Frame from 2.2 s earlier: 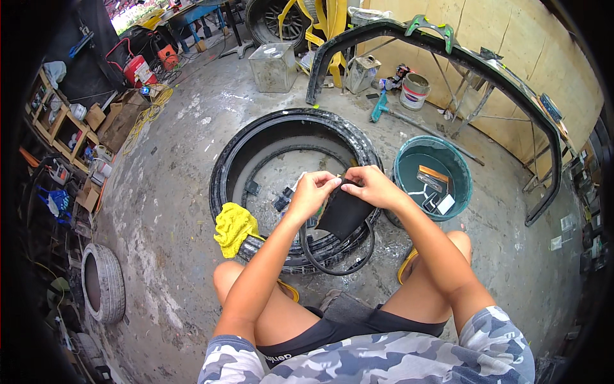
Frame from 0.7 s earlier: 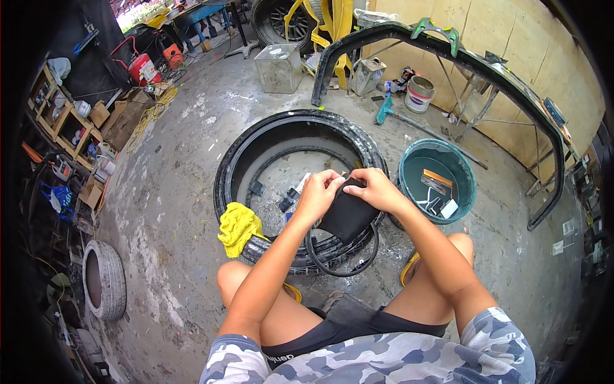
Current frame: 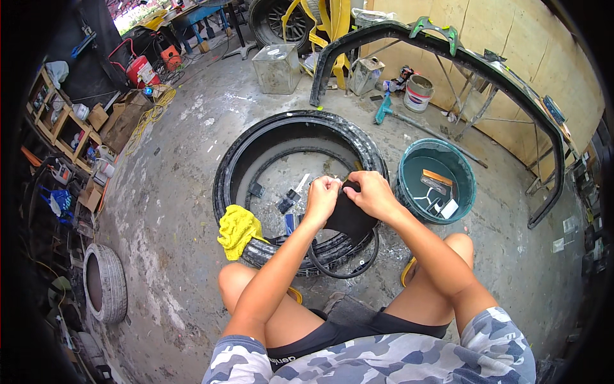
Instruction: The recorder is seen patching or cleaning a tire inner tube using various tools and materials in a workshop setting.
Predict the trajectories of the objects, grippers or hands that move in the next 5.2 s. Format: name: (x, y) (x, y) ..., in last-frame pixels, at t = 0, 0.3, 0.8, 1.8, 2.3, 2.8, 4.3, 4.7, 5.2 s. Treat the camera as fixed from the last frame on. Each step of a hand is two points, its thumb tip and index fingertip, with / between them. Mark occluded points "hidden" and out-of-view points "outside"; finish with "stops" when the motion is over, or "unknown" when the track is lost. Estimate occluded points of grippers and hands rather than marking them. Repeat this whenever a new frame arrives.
black sandpaper sheet: (349, 213) (352, 210) (349, 210) (347, 208) (340, 204) (358, 192) (362, 196) (361, 201) (355, 210)
left hand: (340, 179)/(339, 186) (342, 179)/(340, 183) (340, 182)/(342, 187) (328, 180)/(325, 183) (302, 172)/(298, 176) (276, 180)/(270, 180) (316, 182)/(313, 181) (299, 181)/(294, 176) (301, 178)/(301, 171)
right hand: (349, 190)/(352, 182) (353, 186)/(357, 179) (348, 191)/(354, 183) (345, 193)/(351, 187) (346, 189)/(351, 182) (367, 174)/(371, 170) (369, 179)/(368, 178) (366, 185)/(366, 183) (356, 195)/(358, 193)

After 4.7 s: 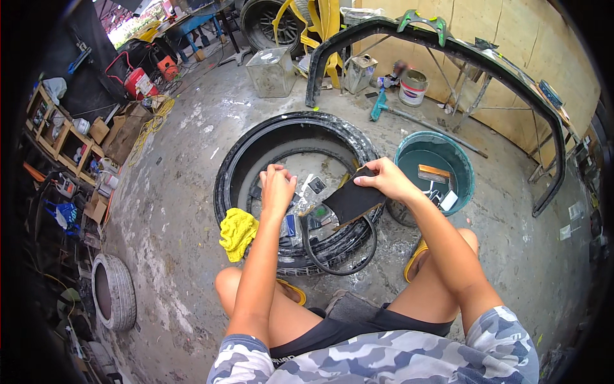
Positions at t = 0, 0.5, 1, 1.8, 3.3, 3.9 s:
black sandpaper sheet: (353, 198) (347, 207) (348, 217) (356, 214) (353, 209) (344, 198)
left hand: (293, 182)/(288, 177) (294, 179)/(294, 172) (339, 190)/(339, 190) (340, 190)/(341, 189) (340, 186)/(339, 188) (333, 183)/(334, 188)
right hand: (357, 181)/(357, 180) (348, 192)/(350, 190) (343, 202)/(348, 196) (347, 193)/(349, 189) (347, 192)/(348, 188) (343, 192)/(343, 189)

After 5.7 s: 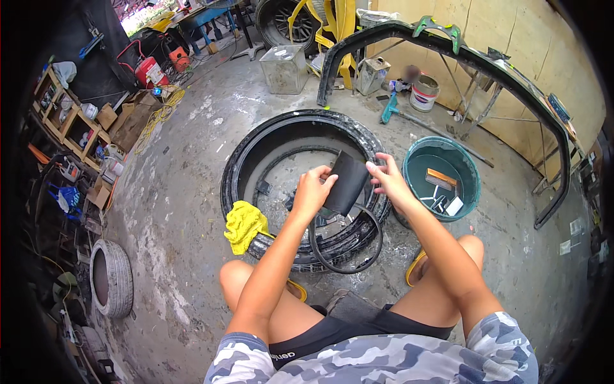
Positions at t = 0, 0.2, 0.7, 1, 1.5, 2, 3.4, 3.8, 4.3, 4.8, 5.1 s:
black sandpaper sheet: (346, 182) (352, 179) (352, 174) (351, 173) (318, 162) (311, 163) (320, 151) stops
left hand: (338, 179)/(333, 175) (342, 177)/(335, 168) (346, 184)/(345, 164) (345, 185)/(343, 163) (310, 176)/(307, 157) (300, 178)/(300, 161) (312, 167)/(311, 150) stops
right hand: (365, 169)/(372, 158) (367, 181)/(373, 155) (372, 173)/(366, 155) (366, 181)/(363, 152) (419, 170)/(417, 178) (420, 146)/(413, 150) (371, 124)/(364, 132) (351, 145)/(347, 145) (329, 166)/(330, 168) (332, 168)/(331, 169) (332, 171)/(331, 174)

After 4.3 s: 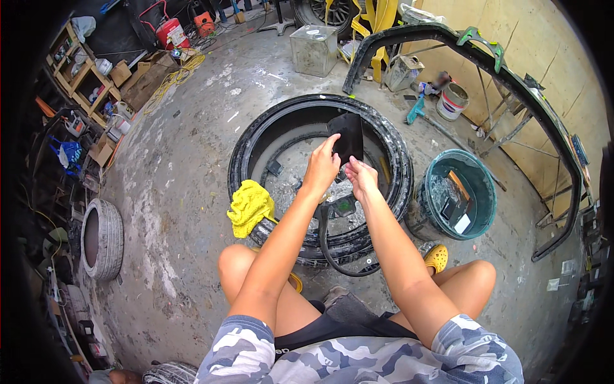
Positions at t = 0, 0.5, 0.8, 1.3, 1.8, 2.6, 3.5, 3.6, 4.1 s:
black sandpaper sheet: (347, 137) (345, 138) (344, 140) (341, 140) (340, 139) (334, 138) (339, 132) stops
left hand: (336, 154)/(337, 135) (333, 155)/(335, 136) (333, 155)/(334, 135) (331, 154)/(332, 135) (329, 154)/(330, 134) (326, 154)/(326, 134) (328, 146)/(326, 130) stops
right hand: (350, 158)/(349, 161) (353, 161)/(351, 162) (352, 164)/(350, 167) (352, 165)/(350, 168) (354, 167)/(351, 169) (373, 169)/(373, 171) (397, 167)/(402, 181) (396, 167)/(402, 181) (403, 175)/(405, 181)

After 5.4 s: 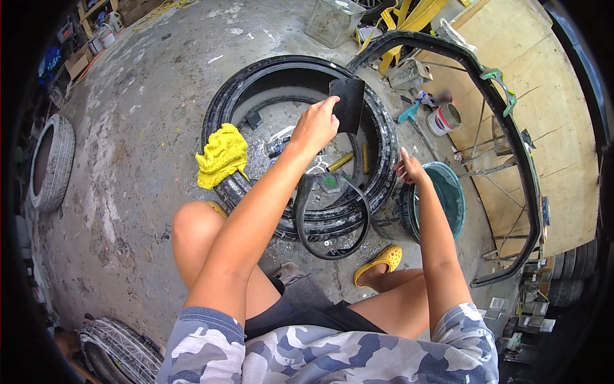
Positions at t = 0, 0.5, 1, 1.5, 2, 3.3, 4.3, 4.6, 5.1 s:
black sandpaper sheet: (347, 105) (343, 110) (336, 144) (366, 144) (366, 165) (363, 173) (365, 166) (362, 163) (364, 159)
left hand: (332, 116)/(336, 98) (329, 119)/(334, 101) (319, 148)/(327, 135) (348, 150)/(358, 136) (345, 166)/(354, 153) (353, 173)/(349, 157) (358, 171)/(356, 163) (355, 162)/(353, 157) (356, 160)/(354, 154)
right hand: (401, 147)/(395, 169) (435, 158)/(429, 173) (398, 194)/(393, 195) (388, 144)/(388, 133) (386, 169)/(390, 144) (370, 180)/(374, 170) (370, 175)/(371, 171) (373, 172)/(375, 171) (373, 173)/(386, 178)

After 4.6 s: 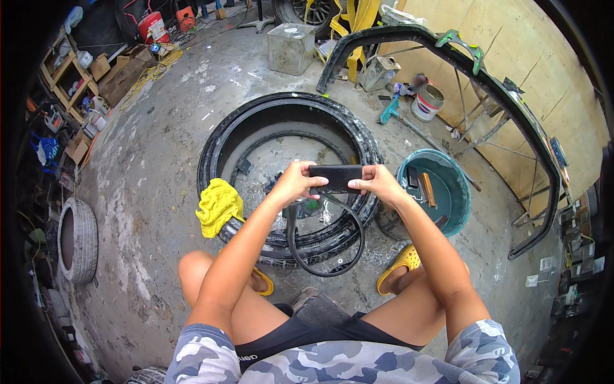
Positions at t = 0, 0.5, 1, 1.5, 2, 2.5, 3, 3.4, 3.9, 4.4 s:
black sandpaper sheet: (336, 179) (335, 175) (335, 186) (345, 188) (340, 198) (335, 209) (329, 216) (327, 221) (323, 223) (325, 195)
left hand: (327, 180)/(326, 176) (326, 178)/(326, 172) (327, 180)/(324, 182) (327, 182)/(320, 183) (333, 191)/(326, 190) (340, 198)/(333, 197) (342, 200)/(332, 199) (338, 203)/(329, 200) (339, 204)/(332, 199) (329, 187)/(329, 204)
right hand: (348, 184)/(353, 182) (349, 184)/(363, 185) (348, 190)/(360, 191) (356, 190)/(372, 189) (353, 198)/(373, 193) (350, 208)/(367, 202) (346, 212)/(361, 203) (342, 218)/(353, 207) (338, 217)/(347, 208) (410, 166)/(413, 173)

